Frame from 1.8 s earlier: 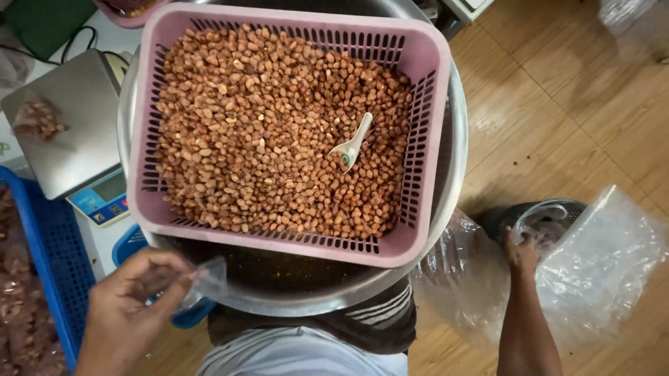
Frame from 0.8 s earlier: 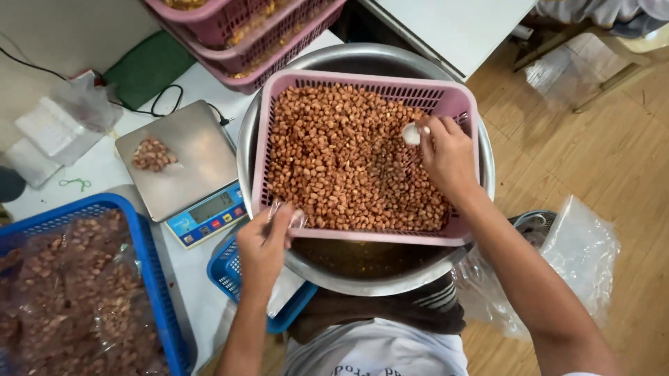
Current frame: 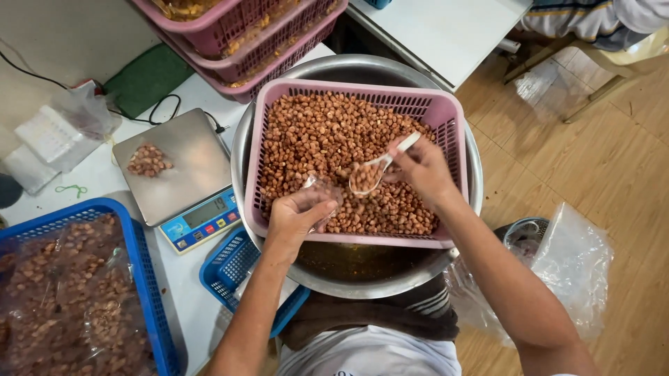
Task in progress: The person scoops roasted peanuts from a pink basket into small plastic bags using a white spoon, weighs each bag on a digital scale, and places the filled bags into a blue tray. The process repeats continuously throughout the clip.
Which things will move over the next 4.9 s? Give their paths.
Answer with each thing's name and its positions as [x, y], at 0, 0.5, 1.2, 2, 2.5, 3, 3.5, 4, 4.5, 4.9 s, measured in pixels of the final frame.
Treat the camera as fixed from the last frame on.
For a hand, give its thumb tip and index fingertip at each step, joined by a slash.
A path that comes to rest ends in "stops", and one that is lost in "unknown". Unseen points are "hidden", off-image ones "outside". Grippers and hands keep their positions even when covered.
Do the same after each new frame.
white soup spoon: [378, 167] [361, 168] [378, 186] [406, 140] [414, 158] [406, 168] [405, 157] [387, 171] [383, 166] [362, 165]
small clear peanut bag: [149, 161] [149, 161] [149, 161] [149, 161] [149, 161] [132, 181] hidden hidden hidden hidden
small clear peanut bag: [322, 198] [353, 196] [355, 186] [362, 191] [198, 143] [183, 141] stops
small clear peanut bag: hidden hidden hidden hidden hidden hidden hidden [240, 267] [325, 206] [347, 191]
left hand: [336, 204]/[333, 197] [362, 200]/[358, 188] [357, 202]/[356, 180] [374, 203]/[368, 182] [199, 138]/[199, 138] [97, 184]/[98, 182] [179, 286]/[176, 278] [235, 270]/[240, 264] [331, 209]/[328, 208] [357, 200]/[350, 182]
right hand: [391, 150]/[390, 147] [369, 169]/[362, 168] [385, 178]/[384, 174] [429, 124]/[428, 122] [424, 144]/[425, 142] [412, 159]/[416, 154] [412, 142]/[419, 146] [386, 165]/[386, 163] [393, 151]/[393, 148] [369, 167]/[362, 165]

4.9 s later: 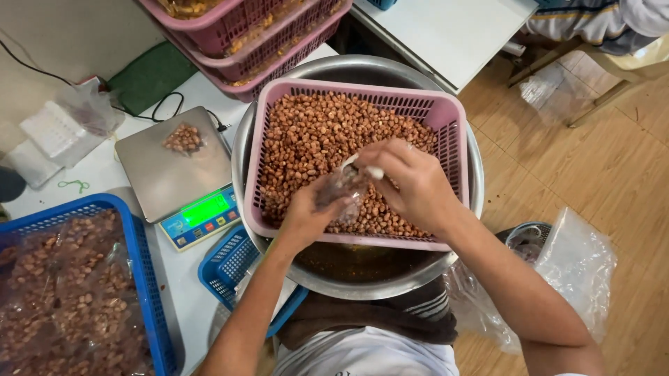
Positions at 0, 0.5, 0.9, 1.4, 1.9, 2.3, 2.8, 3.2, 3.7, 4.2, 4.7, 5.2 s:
white soup spoon: [361, 166] [388, 161] [388, 173] [393, 175] [382, 143] [377, 180] [378, 152] [372, 154] [393, 135] [392, 157] [379, 155] [383, 149]
small clear peanut bag: [183, 139] [183, 139] [183, 139] [56, 214] hidden hidden hidden hidden hidden hidden hidden hidden
small clear peanut bag: [345, 192] [310, 177] [145, 156] [146, 157] [146, 157] [146, 157] [146, 157] [146, 157] [146, 157] [146, 157] [193, 172] [334, 206]
small clear peanut bag: hidden hidden hidden hidden hidden [219, 260] [325, 200] [351, 187] [353, 183] [196, 142] [190, 144] [190, 144]
left hand: [354, 201]/[349, 183] [313, 175]/[311, 166] [174, 165]/[155, 150] [26, 210]/[34, 203] [267, 274]/[250, 265] [213, 260]/[217, 252] [331, 211]/[325, 201] [352, 204]/[353, 181] [359, 190]/[358, 179] [204, 152]/[202, 148] [169, 158]/[191, 160] [342, 224]/[332, 183]
right hand: [367, 168]/[360, 166] [392, 155]/[391, 151] [390, 166]/[392, 161] [398, 166]/[399, 159] [399, 140]/[392, 135] [378, 174]/[378, 178] [389, 135]/[389, 130] [383, 148]/[377, 146] [413, 116]/[412, 112] [404, 143]/[404, 138] [389, 139]/[388, 135] [403, 130]/[402, 129]

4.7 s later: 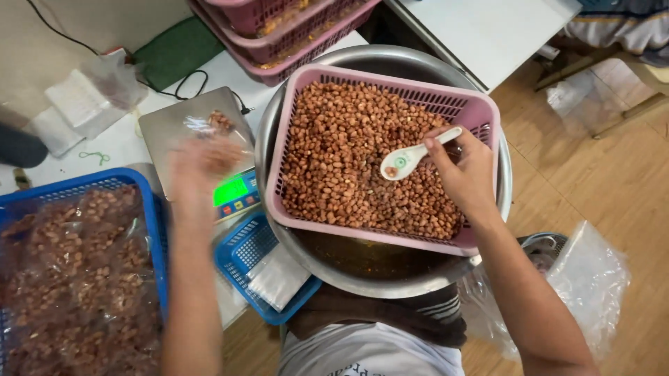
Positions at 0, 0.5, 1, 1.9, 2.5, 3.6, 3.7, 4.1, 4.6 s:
white soup spoon: [414, 156] [419, 150] [434, 158] [411, 172] [398, 154] [404, 173] [397, 181] [399, 185] [415, 138]
small clear peanut bag: [219, 157] [362, 204] [34, 276] hidden hidden hidden hidden hidden hidden
small clear peanut bag: [219, 123] [219, 123] [219, 123] [219, 123] [219, 123] [219, 123] [219, 123] outside hidden
small clear peanut bag: hidden hidden hidden [265, 234] [367, 186] [170, 140] [166, 147] stops
left hand: [200, 142]/[221, 145] [371, 223]/[363, 180] [45, 269]/[3, 281] [265, 234]/[264, 218] [379, 200]/[373, 179] [223, 148]/[222, 129] [214, 132]/[212, 129] outside [284, 265]/[264, 257]
right hand: [426, 140]/[426, 136] [444, 132]/[443, 130] [449, 145]/[453, 139] [407, 169]/[408, 175] [399, 158]/[395, 152] [410, 163]/[411, 161] [400, 172]/[407, 170] [405, 176]/[410, 172] [424, 130]/[423, 125]

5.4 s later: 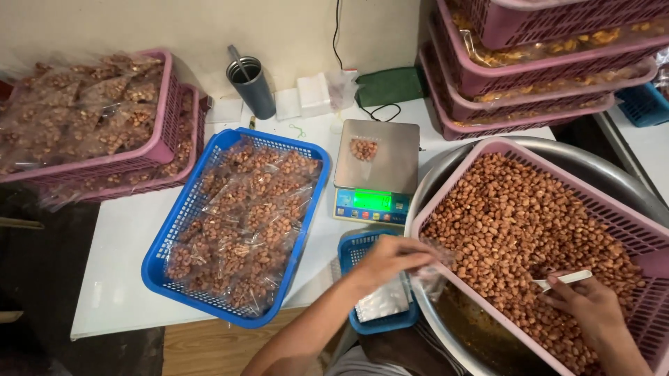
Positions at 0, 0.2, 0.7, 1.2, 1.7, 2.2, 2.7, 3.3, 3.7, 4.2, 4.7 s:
white soup spoon: [556, 281] [569, 277] [621, 269] [619, 277] [616, 286] [567, 282] [565, 290] [604, 252] [569, 260] [563, 283] [613, 269]
small clear peanut bag: [364, 150] [364, 150] [364, 150] [364, 150] [364, 150] [353, 151] [233, 271] hidden hidden hidden hidden
small clear peanut bag: [434, 267] [494, 276] [564, 288] [573, 285] [441, 149] [396, 151] stops
small clear peanut bag: hidden hidden hidden hidden hidden hidden hidden hidden hidden [408, 263] [532, 275]
left hand: [432, 260]/[441, 258] [494, 275]/[493, 273] [568, 292]/[566, 275] [579, 292]/[585, 276] [458, 149]/[458, 151] [357, 156]/[360, 147] [251, 286]/[239, 275] [374, 294]/[366, 274] [384, 285]/[374, 265] [403, 257]/[409, 252] [528, 290]/[524, 275]
right hand: [553, 277]/[553, 279] [583, 272]/[580, 271] [641, 267]/[639, 268] unknown

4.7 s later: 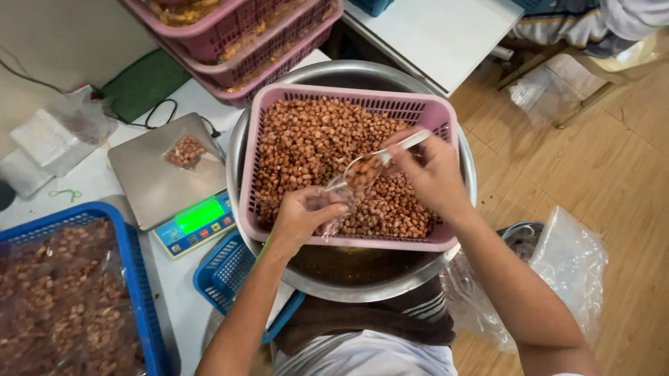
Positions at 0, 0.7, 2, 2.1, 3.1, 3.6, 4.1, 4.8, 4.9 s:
white soup spoon: [383, 158] [389, 164] [405, 154] [410, 153] [393, 179] [398, 185] [369, 154] [381, 161] [377, 156]
small clear peanut bag: [187, 151] [187, 151] [351, 186] [351, 184] [186, 153] stops
small clear peanut bag: [334, 203] [300, 180] [145, 167] [145, 167] [136, 201] outside hidden hidden hidden
small clear peanut bag: hidden hidden hidden hidden hidden hidden hidden [316, 207] [332, 204]
left hand: [348, 211]/[341, 199] [307, 169]/[308, 163] [344, 212]/[347, 165] [344, 211]/[346, 164] [111, 201]/[108, 199] outside [255, 277]/[245, 274] [320, 212]/[317, 211] [339, 207]/[334, 201]
right hand: [388, 152]/[386, 146] [398, 154]/[397, 152] [420, 146]/[418, 143] [424, 145]/[423, 142] [402, 169]/[412, 165] [403, 174]/[411, 171] [376, 154]/[373, 143] [388, 146]/[387, 140] [382, 148]/[379, 143]

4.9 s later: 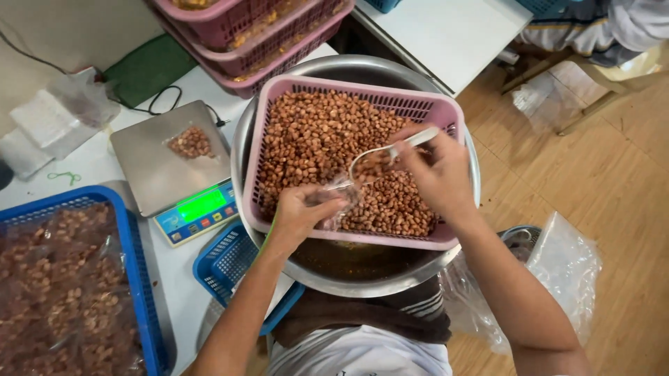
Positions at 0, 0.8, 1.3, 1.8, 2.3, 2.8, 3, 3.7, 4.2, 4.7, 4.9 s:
white soup spoon: [389, 155] [397, 168] [393, 178] [402, 179] [378, 150] [380, 179] [384, 167] [396, 154] [408, 150] [427, 146] [421, 162]
small clear peanut bag: [191, 143] [191, 143] [191, 143] outside hidden hidden hidden hidden hidden hidden hidden
small clear peanut bag: [339, 201] [318, 171] [144, 156] stops
small clear peanut bag: hidden hidden hidden hidden hidden [277, 239] [316, 204] [364, 182] [359, 189] [357, 191] [243, 128]
left hand: [347, 204]/[342, 198] [315, 161]/[316, 158] [185, 158]/[188, 150] outside [256, 271]/[245, 264] [276, 232]/[282, 231] [326, 211]/[321, 214] [370, 197]/[368, 167] [357, 211]/[359, 181] [350, 185]/[353, 185] [242, 124]/[243, 124]
right hand: [394, 146]/[391, 141] [402, 160]/[400, 157] [402, 172]/[408, 171] [412, 172]/[413, 166] [389, 143]/[389, 140] [379, 173]/[379, 171] [391, 156]/[390, 152] [402, 155]/[400, 152] [421, 144]/[416, 138] [440, 132]/[442, 128] [432, 148]/[432, 146]

